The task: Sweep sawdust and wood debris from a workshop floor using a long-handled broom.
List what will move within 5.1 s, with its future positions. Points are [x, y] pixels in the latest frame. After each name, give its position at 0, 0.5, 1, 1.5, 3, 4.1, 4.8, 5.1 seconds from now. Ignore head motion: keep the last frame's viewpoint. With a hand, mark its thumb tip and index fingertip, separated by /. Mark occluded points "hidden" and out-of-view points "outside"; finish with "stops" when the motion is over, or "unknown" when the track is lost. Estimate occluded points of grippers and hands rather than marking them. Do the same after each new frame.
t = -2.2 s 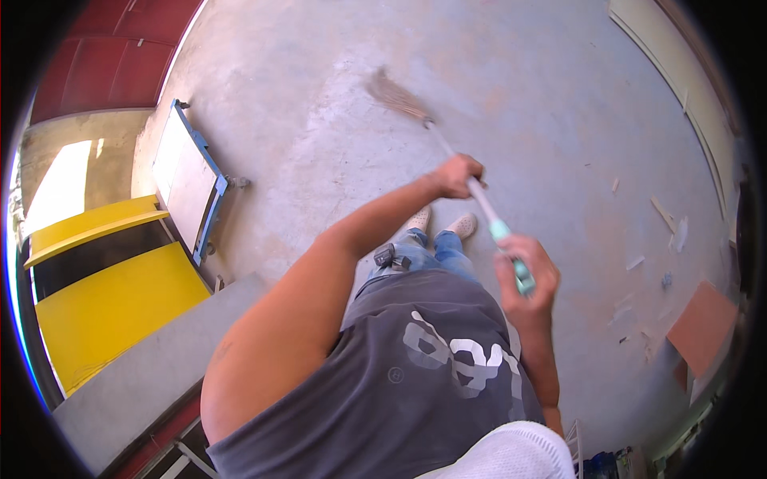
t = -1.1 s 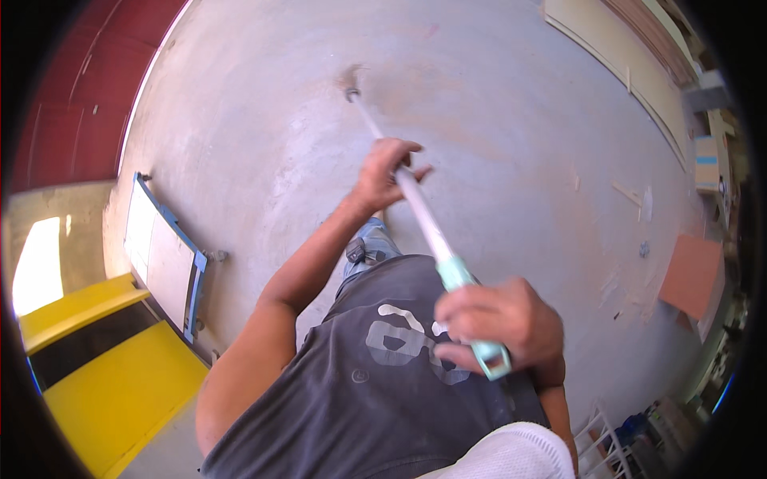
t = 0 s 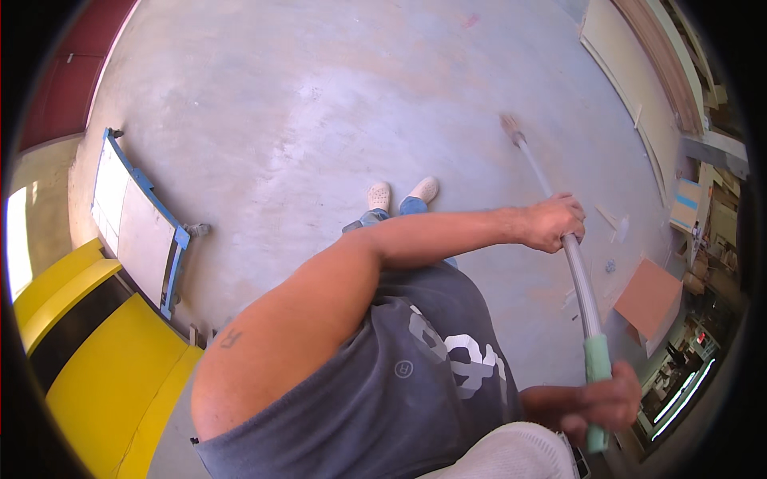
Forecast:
long-handled broom with mint-green grip: [566, 234] [281, 106] [540, 170] [587, 76] outside outside [569, 9] outside
left hand: [555, 241]/[569, 244] [282, 103]/[280, 92] [527, 187]/[531, 177] [568, 102]/[577, 95] outside outside [581, 78]/[572, 74] outside
right hand: [591, 378]/[598, 390] [330, 199]/[337, 180] [543, 217]/[562, 219] [660, 244]/[681, 222] outside outside outside outside

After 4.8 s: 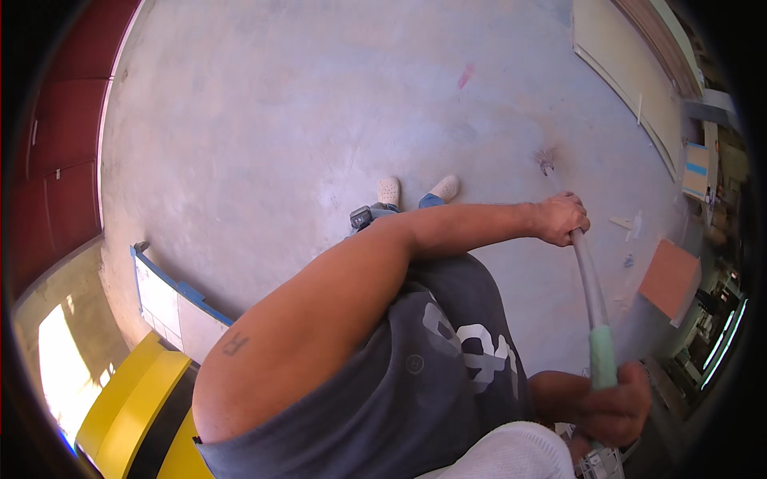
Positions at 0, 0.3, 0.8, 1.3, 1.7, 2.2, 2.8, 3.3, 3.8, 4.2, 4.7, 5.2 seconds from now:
long-handled broom with mint-green grip: [576, 235] [423, 156] [347, 75] [578, 21] outside outside outside outside [609, 2] outside outside hidden
left hand: [576, 245]/[570, 233] [447, 163]/[425, 155] [360, 84]/[346, 77] [575, 64]/[574, 56] outside [490, 11]/[483, 11] outside [478, 4]/outside [595, 42]/[593, 37] outside outside outside
right hand: [521, 378]/[553, 374] [549, 378]/[571, 361] [421, 119]/[427, 104] [677, 46]/[695, 74] outside outside outside outside unknown

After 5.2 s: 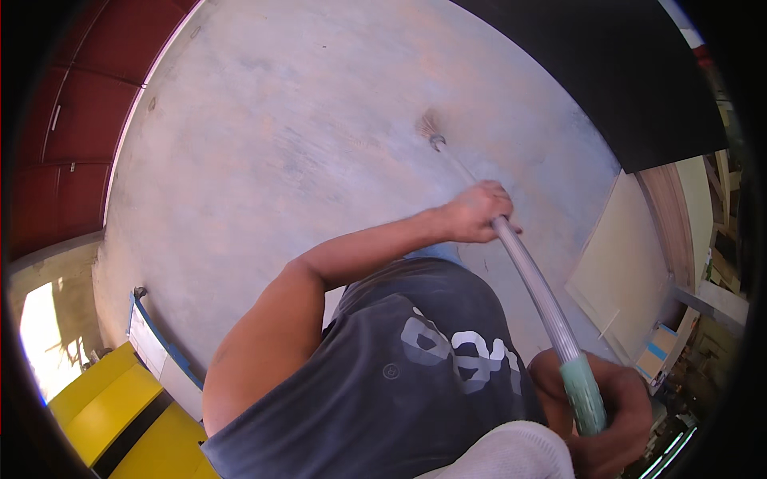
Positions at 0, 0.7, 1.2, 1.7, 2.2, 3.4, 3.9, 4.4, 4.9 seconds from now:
long-handled broom with mint-green grip: [499, 224] [566, 207] [498, 64] [539, 114] [508, 27] [526, 36] outside [518, 77] outside
left hand: [513, 234]/[497, 221] [549, 238]/[548, 228] [491, 98]/[476, 90] [532, 171]/[526, 167] [506, 71]/[495, 64] [533, 81]/[529, 78] [412, 9]/[406, 6] [505, 144]/[508, 142] [449, 8]/[445, 2]
right hand: [521, 453]/[546, 396] [594, 264]/[622, 259] [600, 174]/[621, 159] [539, 53]/[573, 67] [608, 84]/[620, 72] outside outside outside outside

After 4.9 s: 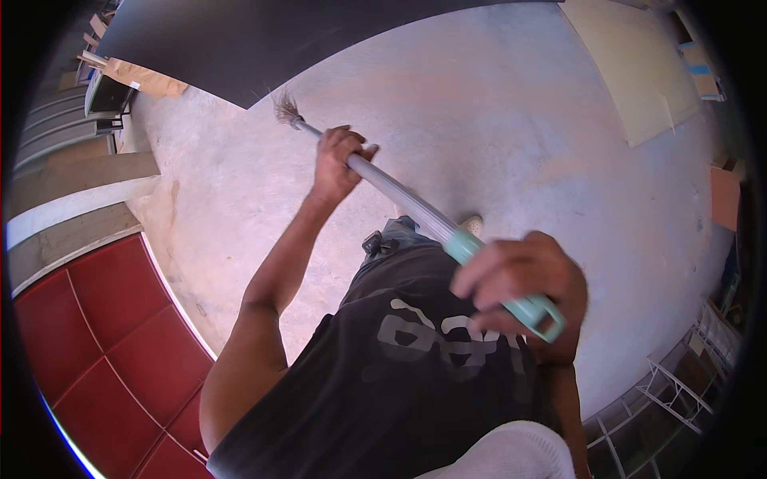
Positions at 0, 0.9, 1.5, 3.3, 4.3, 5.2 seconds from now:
long-handled broom with mint-green grip: [357, 164] [555, 208] [405, 156] [553, 115] [624, 93] [685, 175]
left hand: [375, 153]/[363, 152] [554, 214]/[548, 200] [388, 147]/[382, 143] [509, 113]/[505, 108] [619, 121]/[611, 102] [667, 197]/[665, 187]
right hand: [471, 326]/[484, 305] [553, 467]/[582, 459] [479, 255]/[489, 241] [644, 256]/[650, 256] unknown

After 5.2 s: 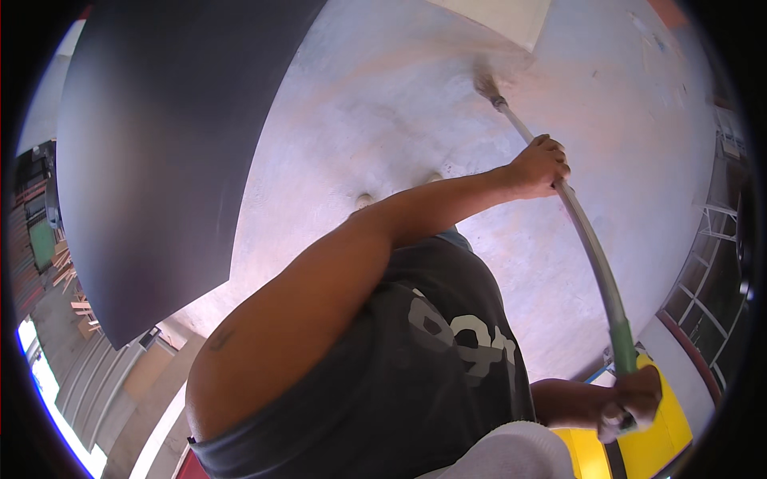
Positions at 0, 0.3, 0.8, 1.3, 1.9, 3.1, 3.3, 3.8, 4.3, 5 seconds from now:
long-handled broom with mint-green grip: [560, 184] [504, 205] [591, 199] [467, 133] [539, 58] [484, 28] outside [531, 51] [484, 41] [577, 174]
left hand: [562, 188]/[555, 177] [490, 210]/[490, 198] [576, 201]/[570, 192] [465, 146]/[455, 138] [560, 110]/[552, 102] [501, 87]/[510, 82] [437, 41]/[441, 33] [519, 84]/[527, 83] [448, 62]/[458, 61] [553, 178]/[560, 182]
right hand: [633, 405]/[625, 404] [671, 352]/[667, 348] [624, 352]/[626, 347] [675, 291]/[657, 298] [694, 275]/[679, 291] unknown

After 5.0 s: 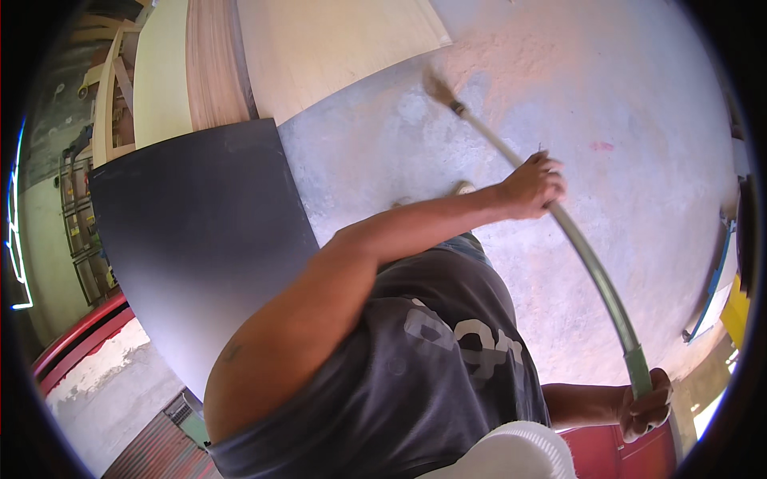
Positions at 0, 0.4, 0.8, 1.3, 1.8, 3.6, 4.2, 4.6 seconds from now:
long-handled broom with mint-green grip: [552, 206] [442, 193] [571, 150] [533, 216] [591, 96] [354, 222] outside outside
left hand: [544, 201]/[552, 200] [429, 190]/[438, 184] [559, 145]/[559, 144] [523, 220]/[518, 217] [579, 103]/[572, 96] [353, 261]/[368, 256] outside outside
right hand: [642, 414]/[639, 413] [584, 264]/[573, 273] [641, 336]/[627, 339] [702, 293]/[687, 301] [638, 286]/[640, 284] [105, 232]/[134, 241] outside outside

